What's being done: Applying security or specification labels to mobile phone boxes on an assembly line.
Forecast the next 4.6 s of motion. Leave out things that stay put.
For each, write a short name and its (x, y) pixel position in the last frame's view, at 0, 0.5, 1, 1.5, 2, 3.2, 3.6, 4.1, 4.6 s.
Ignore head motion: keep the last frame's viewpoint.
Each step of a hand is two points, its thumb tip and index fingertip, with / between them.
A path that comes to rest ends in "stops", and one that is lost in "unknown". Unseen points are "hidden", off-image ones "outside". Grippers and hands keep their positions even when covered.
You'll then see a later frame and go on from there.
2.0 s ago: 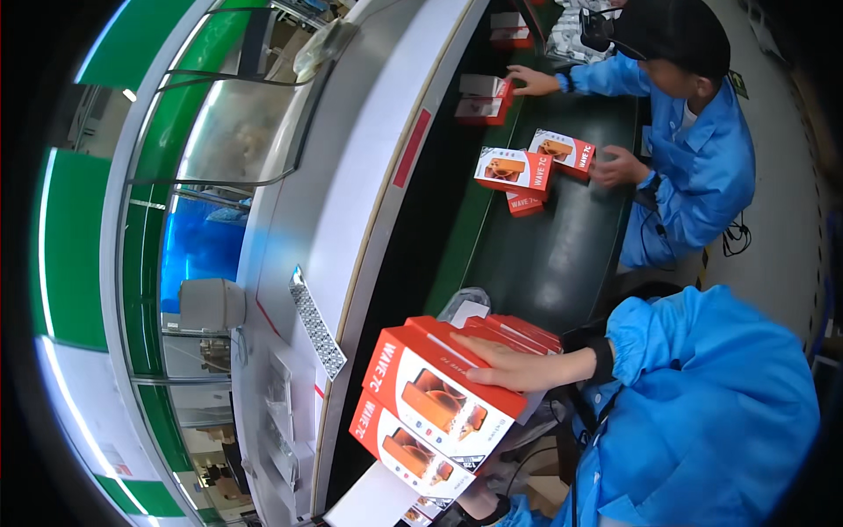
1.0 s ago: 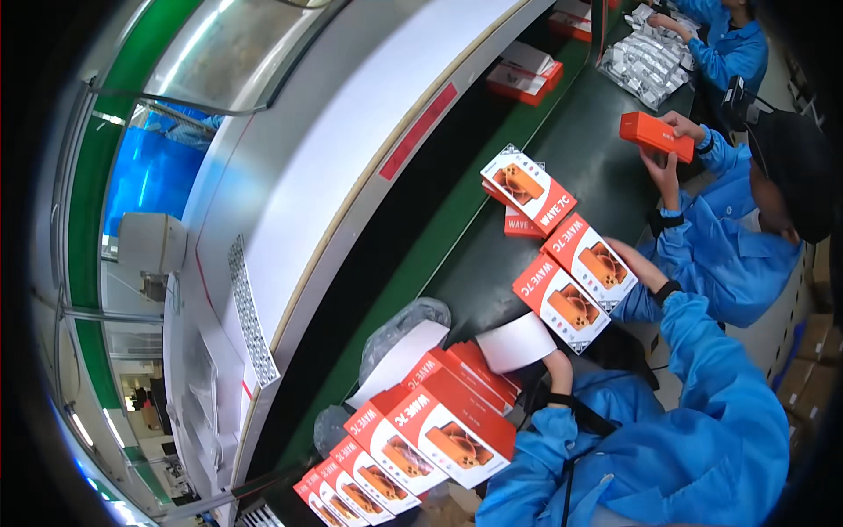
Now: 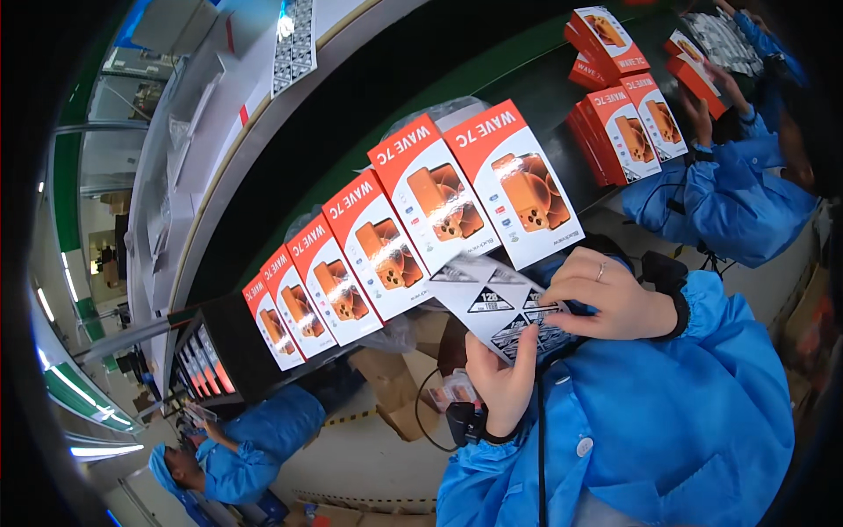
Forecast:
sheet of triangular labels: (498, 306) (485, 285) (444, 315) (436, 322) (459, 273) (384, 339) (382, 335) (387, 326) (421, 347)
black triangular label: hidden (543, 308) (518, 259) (518, 255) hidden hidden hidden hidden (520, 257)
left hand: (533, 327)/(495, 308) (505, 321)/(485, 315) (469, 339)/(444, 333) (462, 342)/(433, 336) (489, 328)/(476, 318) (406, 350)/(383, 345) (410, 356)/(386, 349) (415, 353)/(381, 343) (462, 432)/(465, 417)
right hand: (554, 317)/(552, 300) (549, 308)/(555, 294) (533, 255)/(538, 250) (533, 258)/(537, 230) (518, 271)/(524, 255) (457, 265)/(465, 258) (452, 262)/(462, 256) (451, 296)/(447, 267) (637, 306)/(639, 305)

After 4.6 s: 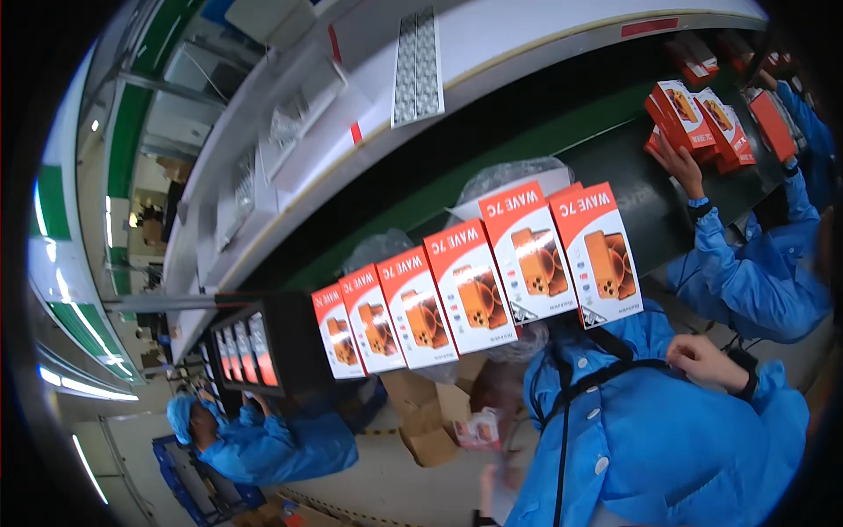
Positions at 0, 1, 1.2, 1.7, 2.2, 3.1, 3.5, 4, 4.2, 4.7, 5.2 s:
sheet of triangular labels: (479, 382) (497, 406) (515, 405) (431, 435) (544, 321) (426, 344) (394, 368) (399, 369) (409, 365) (416, 373) (391, 379)
black triangular label: hidden hidden hidden hidden hidden (448, 381) (466, 345) (465, 344) (457, 344) stops
left hand: (491, 465)/(496, 452) (524, 421)/(523, 413) (528, 425)/(528, 418) (449, 463)/(428, 447) (566, 367)/(550, 348) (455, 391)/(437, 374) (419, 395)/(399, 382) (424, 394)/(400, 382) (432, 394)/(416, 382) (461, 406)/(452, 400) (416, 402)/(405, 395)
right hand: (671, 370)/(673, 369) (658, 402)/(658, 400) (666, 408)/(666, 406) (666, 353)/(665, 347) (584, 337)/(601, 308) (464, 386)/(467, 379) (479, 343)/(486, 339) (478, 343)/(485, 335) (470, 365)/(481, 340) (456, 406)/(445, 392) (418, 404)/(421, 395)

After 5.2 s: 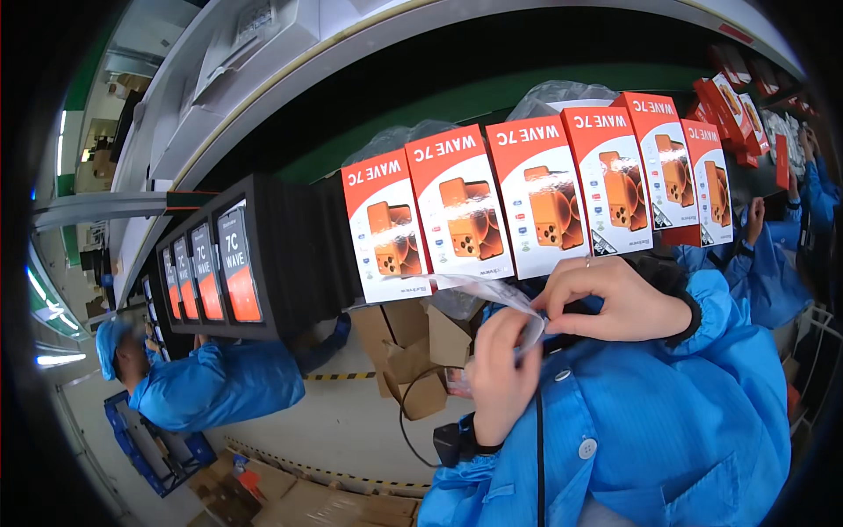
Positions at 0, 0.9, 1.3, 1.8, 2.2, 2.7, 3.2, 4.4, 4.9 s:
sheet of triangular labels: (494, 296) (409, 293) (423, 289) (383, 297) (351, 308) (351, 309) (384, 281) (291, 357) (291, 359)
black triangular label: (541, 318) (521, 268) (522, 265) (522, 265) hidden hidden hidden hidden hidden
black triangular label: hidden hidden hidden (449, 322) (453, 279) (449, 280) (430, 273) hidden hidden
left hand: (523, 331)/(512, 320) (453, 331)/(435, 327) (462, 338)/(434, 320) (442, 338)/(418, 330) (387, 336)/(373, 335) (390, 333)/(376, 333) (415, 354)/(404, 337) (344, 360)/(327, 358) (348, 359)/(337, 354)
right hand: (557, 329)/(561, 315) (539, 274)/(546, 265) (499, 337)/(499, 319) (461, 339)/(468, 327) (467, 278)/(473, 275) (461, 279)/(467, 270) (434, 313)/(438, 293) (387, 297)/(396, 294) (387, 291)/(396, 288)

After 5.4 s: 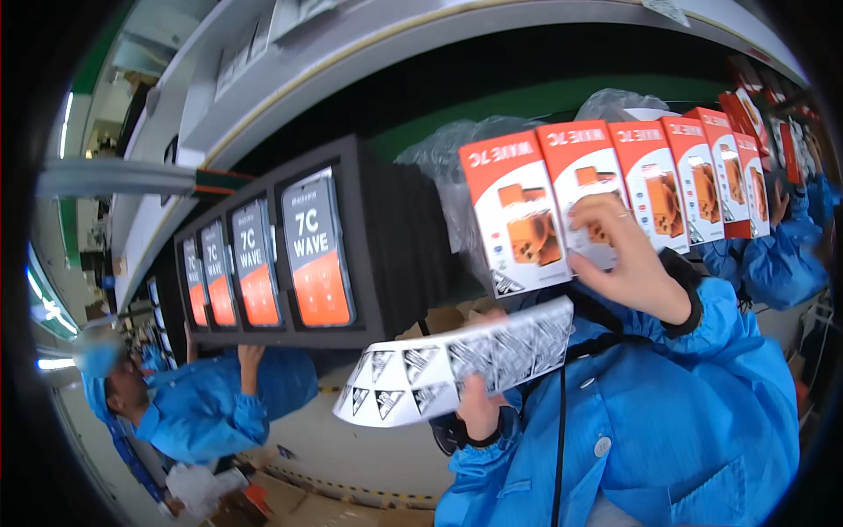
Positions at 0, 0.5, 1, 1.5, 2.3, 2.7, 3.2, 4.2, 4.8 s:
sheet of triangular labels: (454, 362) (412, 296) (579, 218) (694, 251) (703, 213) (705, 205) (672, 174) (763, 193) (790, 231)
stack of red and white phone boxes: hidden (528, 190) (645, 162) (727, 161) (755, 181) (759, 188) (726, 190) (746, 180) (746, 180)
left hand: (469, 368)/(458, 327) (450, 283)/(455, 252) (581, 229)/(580, 206) (714, 258)/(671, 195) (733, 166)/(709, 142) (726, 192)/(720, 186) (697, 185)/(699, 190) (764, 205)/(759, 192) (774, 245)/(773, 236)
right hand: (574, 267)/(582, 230) (604, 269)/(627, 183) (701, 217)/(702, 167) (791, 236)/(772, 173) (799, 190)/(774, 159) (785, 183)/(772, 169) (750, 187)/(741, 181) (809, 300)/(805, 294) (715, 207)/(724, 161)

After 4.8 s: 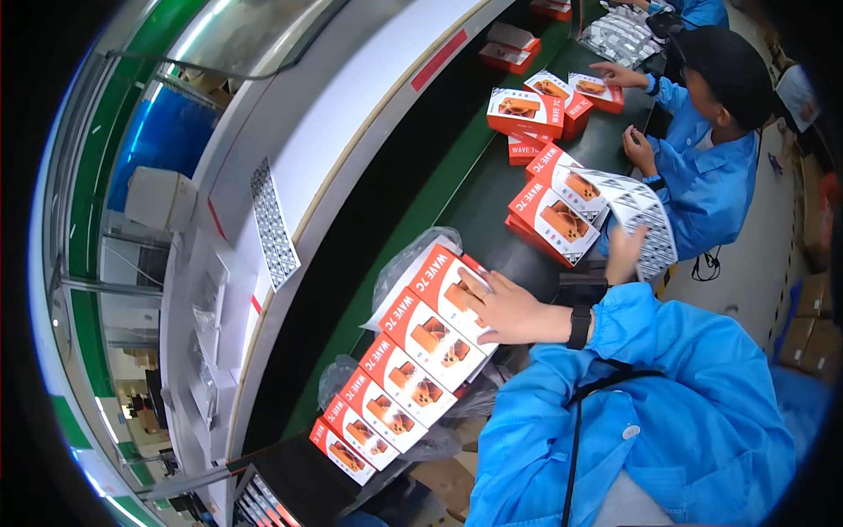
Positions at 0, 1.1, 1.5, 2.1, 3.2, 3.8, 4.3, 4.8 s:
sheet of triangular labels: (635, 217) (456, 412) (447, 407) (465, 428) (440, 390) (424, 439) (428, 455) (430, 453)
black triangular label: hidden hidden (502, 376) (494, 346) hidden (482, 347) stops
black triangular label: hidden hidden hidden hidden hidden (456, 410) (457, 383) (458, 381)
left hand: (643, 230)/(639, 215) (509, 406)/(487, 401) (514, 394)/(494, 384) (457, 441)/(442, 436) (489, 397)/(480, 397) (472, 413)/(462, 414) (437, 461)/(423, 461) (445, 458)/(428, 459)
right hand: (482, 337)/(456, 290) (520, 394)/(505, 385) (513, 378)/(505, 369) (495, 341)/(500, 335) (487, 383)/(475, 373) (468, 409)/(456, 400) (460, 381)/(463, 376) (458, 378)/(463, 373)

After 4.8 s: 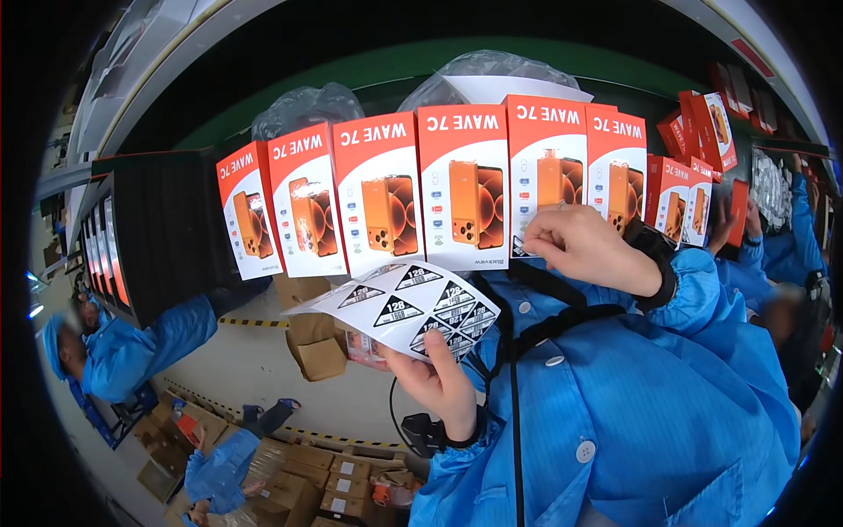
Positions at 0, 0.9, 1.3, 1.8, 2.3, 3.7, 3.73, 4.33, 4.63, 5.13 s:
sheet of triangular labels: (408, 310) (382, 327) (350, 310) (345, 309) (364, 313) (295, 315) (296, 315) (296, 317) (305, 329) (304, 314)
black triangular label: hidden (467, 327) (439, 323) (444, 258) (435, 260) stops
black triangular label: hidden hidden hidden hidden hidden (361, 270) (361, 269) (360, 265) (344, 273) hidden
left hand: (430, 334)/(394, 313) (444, 348)/(410, 327) (392, 335)/(368, 322) (373, 335)/(356, 324) (388, 338)/(367, 322) (316, 336)/(297, 325) (315, 335)/(294, 323) (321, 338)/(291, 324) (338, 348)/(302, 328) (360, 328)/(325, 296)
right hand: (530, 247)/(537, 246) (484, 337)/(482, 320) (450, 324)/(455, 312) (456, 258)/(461, 255) (431, 309)/(453, 282) (377, 269)/(384, 265) (378, 269)/(385, 265) (377, 277)/(381, 248) (367, 347)/(355, 328) (385, 338)/(388, 321)

